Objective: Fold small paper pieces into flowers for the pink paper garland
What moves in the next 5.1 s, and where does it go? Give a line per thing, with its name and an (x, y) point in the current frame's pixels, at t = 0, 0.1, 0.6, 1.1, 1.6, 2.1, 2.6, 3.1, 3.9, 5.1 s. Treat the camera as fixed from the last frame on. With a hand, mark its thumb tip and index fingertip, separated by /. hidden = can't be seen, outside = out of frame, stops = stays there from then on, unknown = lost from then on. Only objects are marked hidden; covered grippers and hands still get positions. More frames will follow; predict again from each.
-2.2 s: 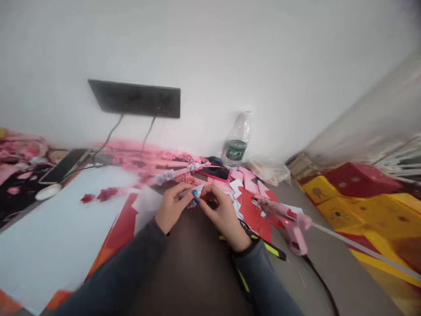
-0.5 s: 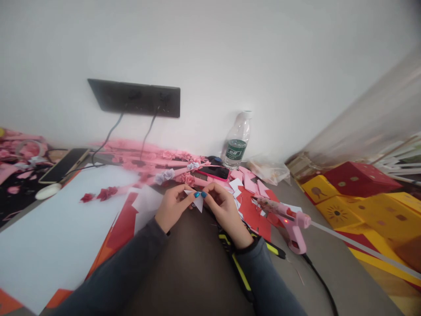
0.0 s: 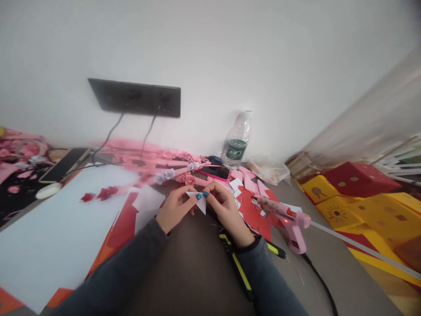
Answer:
left hand: (204, 196)/(200, 201) (202, 194)/(198, 200) (195, 186)/(191, 191) (195, 187)/(191, 191) (195, 186)/(192, 190) (197, 187)/(195, 190) (202, 196)/(202, 193) (203, 196)/(201, 197) (204, 194)/(197, 200) (208, 203)/(206, 207)
right hand: (203, 191)/(205, 197) (203, 191)/(205, 196) (205, 193)/(200, 188) (202, 194)/(198, 188) (202, 195)/(197, 188) (202, 197)/(199, 199) (204, 191)/(208, 195) (202, 191)/(205, 191) (201, 194)/(205, 197) (205, 191)/(208, 197)

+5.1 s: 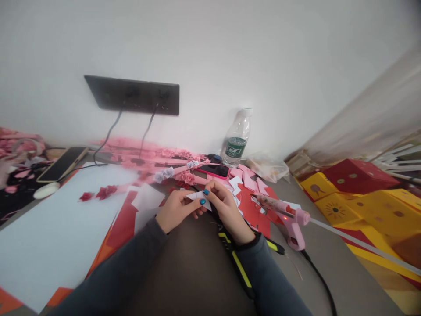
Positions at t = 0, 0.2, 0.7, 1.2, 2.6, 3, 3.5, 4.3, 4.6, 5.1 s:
small white folded paper: (200, 197) (201, 196) (200, 192) (199, 190) (193, 191) (192, 190) (197, 193) (199, 192) stops
left hand: (208, 201)/(206, 205) (207, 198)/(205, 201) (202, 193)/(202, 198) (204, 196)/(206, 191) (200, 190)/(203, 191) (199, 188)/(202, 188) (206, 196)/(207, 197) (196, 191)/(194, 191) (196, 191)/(197, 189) (194, 191)/(201, 182)
right hand: (204, 189)/(208, 195) (206, 188)/(208, 195) (204, 188)/(205, 191) (205, 189)/(201, 186) (203, 192)/(195, 190) (206, 193)/(195, 191) (204, 190)/(203, 194) (200, 194)/(204, 205) stops

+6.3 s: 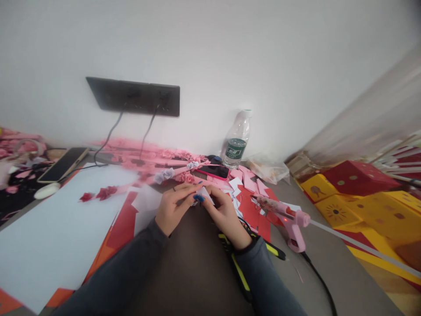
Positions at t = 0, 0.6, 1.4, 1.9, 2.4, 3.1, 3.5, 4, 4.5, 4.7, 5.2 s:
left hand: (194, 193)/(204, 184) (194, 193)/(204, 184) (193, 195)/(197, 189) (191, 193)/(195, 192) (194, 191)/(198, 185) (196, 188)/(190, 199) (197, 188)/(188, 200) (197, 190)/(189, 200) (200, 193)/(194, 205) (201, 194)/(196, 205) (203, 196)/(198, 213)
right hand: (200, 195)/(203, 205) (200, 194)/(202, 204) (201, 196)/(204, 206) (197, 199)/(204, 206) (205, 191)/(203, 196) (202, 192)/(202, 205) (203, 193)/(202, 206) (201, 193)/(204, 207) (202, 192)/(203, 205) stops

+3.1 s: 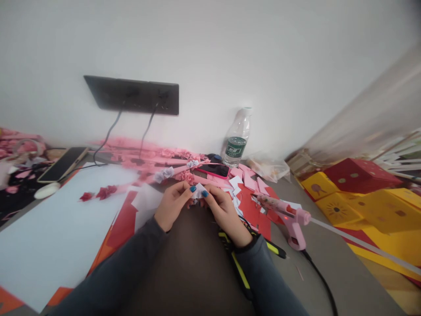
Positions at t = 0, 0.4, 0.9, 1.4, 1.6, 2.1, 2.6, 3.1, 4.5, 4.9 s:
left hand: (196, 187)/(190, 198) (197, 187)/(188, 199) (196, 189)/(189, 199) (200, 192)/(194, 204) (201, 193)/(196, 204) (203, 195)/(198, 212) (199, 189)/(198, 202) (198, 191)/(201, 198) (202, 193)/(203, 194) (201, 195)/(201, 198)
right hand: (202, 191)/(202, 204) (203, 191)/(202, 205) (200, 191)/(204, 206) (202, 191)/(203, 204) (203, 190)/(204, 204) (204, 190)/(205, 202) (200, 193)/(198, 188) (201, 192)/(200, 191) (203, 191)/(204, 196) (207, 190)/(205, 194)

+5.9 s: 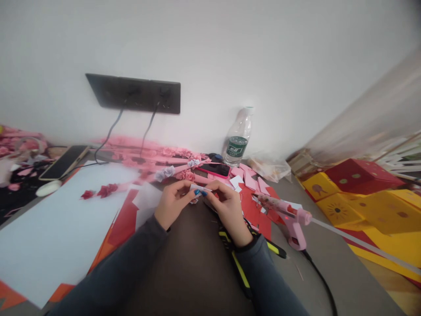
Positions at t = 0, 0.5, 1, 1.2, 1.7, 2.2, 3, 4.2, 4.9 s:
right hand: (203, 189)/(204, 193) (203, 189)/(202, 194) (203, 190)/(203, 195) (201, 193)/(203, 199) (204, 190)/(206, 197) (202, 194)/(204, 201) (201, 195)/(196, 198) (203, 190)/(204, 200) (201, 191)/(204, 199)

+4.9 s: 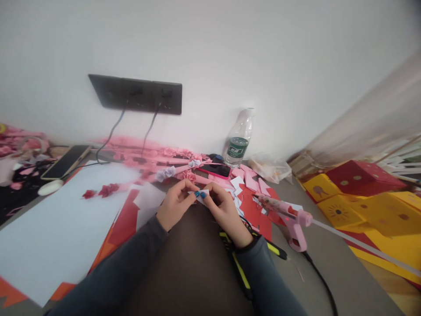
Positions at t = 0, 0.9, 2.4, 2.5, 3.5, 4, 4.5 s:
left hand: (201, 193)/(198, 193) (201, 193)/(199, 193) (207, 195)/(205, 201) (205, 193)/(203, 201) (202, 189)/(204, 192) (206, 194)/(202, 194) (203, 197)/(202, 200)
right hand: (202, 191)/(205, 199) (202, 192)/(204, 195) (206, 191)/(204, 193) (206, 192)/(203, 194) (211, 190)/(206, 195) (206, 188)/(206, 193) (205, 189)/(206, 195)

